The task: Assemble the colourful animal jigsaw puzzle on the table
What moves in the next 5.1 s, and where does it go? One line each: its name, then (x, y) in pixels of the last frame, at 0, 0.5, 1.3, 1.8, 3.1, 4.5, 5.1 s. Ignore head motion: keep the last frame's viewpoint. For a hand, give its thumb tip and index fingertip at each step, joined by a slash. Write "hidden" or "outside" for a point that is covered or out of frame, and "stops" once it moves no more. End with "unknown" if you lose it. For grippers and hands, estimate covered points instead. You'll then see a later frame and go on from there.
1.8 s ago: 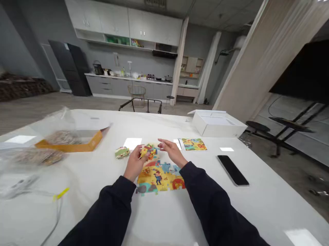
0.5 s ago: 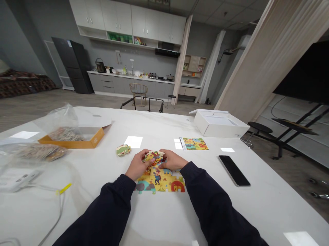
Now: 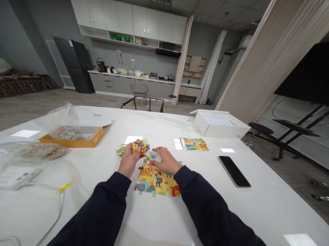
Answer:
bunch of colourful jigsaw pieces: (140, 148) (146, 153) (151, 155) (154, 154) (127, 147) (124, 148) (124, 148)
cluster of yellow animal jigsaw pieces: (158, 181) (158, 181) (158, 181) (158, 181) (158, 181) (165, 178) (163, 175)
left hand: (143, 146)/(139, 146) (149, 156)/(146, 152) (151, 160)/(157, 150) (151, 166)/(160, 150) (126, 155)/(131, 144) (166, 172)/(166, 158) (166, 167)/(161, 167)
right hand: (152, 162)/(152, 151) (154, 156)/(154, 149) (153, 151)/(157, 147) (154, 158)/(154, 148) (174, 191)/(172, 162) (171, 163)/(171, 153) (169, 172)/(170, 165)

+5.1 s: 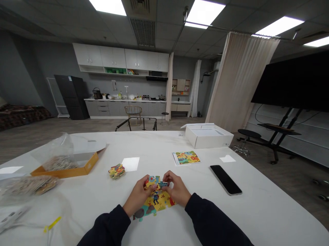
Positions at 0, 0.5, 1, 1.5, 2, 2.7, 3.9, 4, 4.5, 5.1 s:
cluster of yellow animal jigsaw pieces: (156, 193) (158, 199) (158, 195) (154, 194) (154, 196) (153, 194) (150, 185) (150, 185) (146, 180) (149, 181)
left hand: (158, 184)/(154, 185) (162, 198)/(157, 196) (161, 190)/(159, 188) (157, 185)/(154, 181) (156, 184)/(153, 181) (157, 185)/(155, 181) (151, 177)/(150, 172) (152, 179)/(151, 177) (149, 176)/(146, 171) (151, 180)/(148, 176)
right hand: (163, 189)/(163, 182) (175, 205)/(174, 192) (169, 181)/(175, 176) (167, 179)/(170, 173) (167, 215)/(166, 194) (162, 188)/(161, 179) (153, 203)/(156, 186) (152, 203)/(157, 190) (151, 193)/(154, 178) (153, 188)/(156, 178)

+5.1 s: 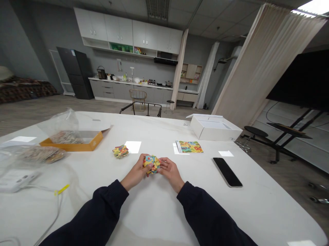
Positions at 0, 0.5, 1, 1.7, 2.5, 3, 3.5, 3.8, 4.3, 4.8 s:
cluster of yellow animal jigsaw pieces: (152, 164) (166, 172) (177, 167) (173, 152) (177, 156) (169, 147) stops
left hand: (154, 163)/(151, 160) (170, 181)/(171, 159) (173, 172)/(182, 162) (171, 156)/(173, 147) (174, 160)/(180, 153) (168, 152)/(172, 144) (143, 154)/(146, 153) (116, 151)/(114, 146) (124, 153)/(120, 149) (123, 154)/(119, 148)
right hand: (155, 171)/(159, 162) (162, 162)/(161, 164) (174, 161)/(173, 161) (183, 151)/(181, 153) (183, 150)/(177, 152) (185, 152)/(183, 153) (183, 152)/(181, 154) (180, 153)/(177, 153) (171, 165)/(169, 167) (171, 165)/(169, 167)

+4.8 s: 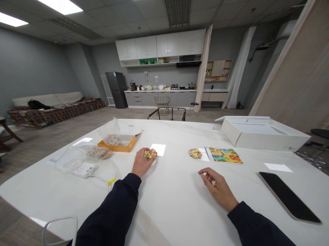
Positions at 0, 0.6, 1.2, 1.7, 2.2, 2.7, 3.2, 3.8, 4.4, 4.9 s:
orange and yellow lion jigsaw piece: (151, 153) (199, 184) (235, 218) (237, 222) stops
yellow jigsaw piece with tree trunk: hidden (151, 153) (151, 153) (151, 153) (151, 154) (179, 161) (228, 199) (225, 199) stops
left hand: (152, 156)/(149, 151) (196, 196)/(204, 175) (239, 235)/(239, 219) (175, 164)/(175, 159) (152, 157)/(150, 153) (178, 168)/(180, 161) (229, 208)/(235, 204) (230, 213)/(233, 207) (232, 218)/(230, 209) (231, 217)/(236, 211)
right hand: (203, 174)/(199, 176) (199, 177)/(198, 172) (235, 161)/(235, 169) (230, 167)/(231, 173) (229, 169)/(230, 174) (226, 168)/(228, 172) (239, 214)/(235, 196) (236, 213)/(233, 197) stops

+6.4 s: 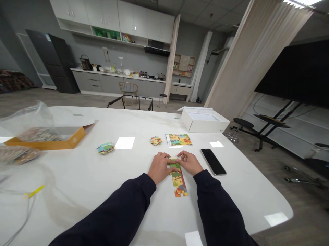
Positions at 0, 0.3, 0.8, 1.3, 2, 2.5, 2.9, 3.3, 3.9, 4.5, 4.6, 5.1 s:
light blue and green jigsaw piece: (105, 146) (105, 146) (105, 146) (105, 146) (146, 163) (164, 162) stops
left hand: (178, 167)/(177, 163) (173, 166)/(178, 164) (174, 167)/(177, 166) (111, 149)/(106, 139) (148, 166)/(149, 159) (167, 169)/(170, 164) (166, 170)/(170, 165) (160, 165)/(163, 157) (110, 149)/(106, 143) (109, 147)/(105, 144) (109, 146)/(105, 145) (113, 147)/(111, 143)
right hand: (176, 160)/(178, 157) (180, 176)/(176, 157) (180, 176)/(175, 159) (176, 163)/(176, 158) (174, 162)/(175, 157) (173, 164)/(174, 158) (173, 164)/(174, 158) (174, 163)/(175, 158) (175, 160)/(176, 156) stops

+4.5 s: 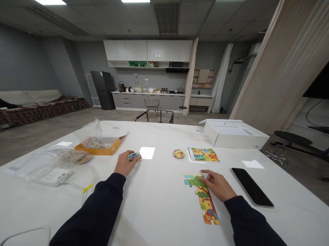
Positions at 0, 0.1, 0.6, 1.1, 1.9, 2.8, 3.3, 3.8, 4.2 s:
blue jigsaw piece: (134, 156) (133, 156) (136, 155) (180, 181) (183, 180) (180, 179) stops
pale jigsaw piece with red patch: hidden hidden hidden (136, 157) (136, 157) (134, 157) (133, 157) (164, 180) (166, 181)
left hand: (137, 156)/(134, 154) (138, 156)/(135, 155) (141, 157)/(140, 153) (184, 185)/(185, 181) (181, 184)/(184, 181) (137, 160)/(135, 155) (136, 159)/(135, 154) (168, 186)/(168, 175) (172, 186)/(171, 178)

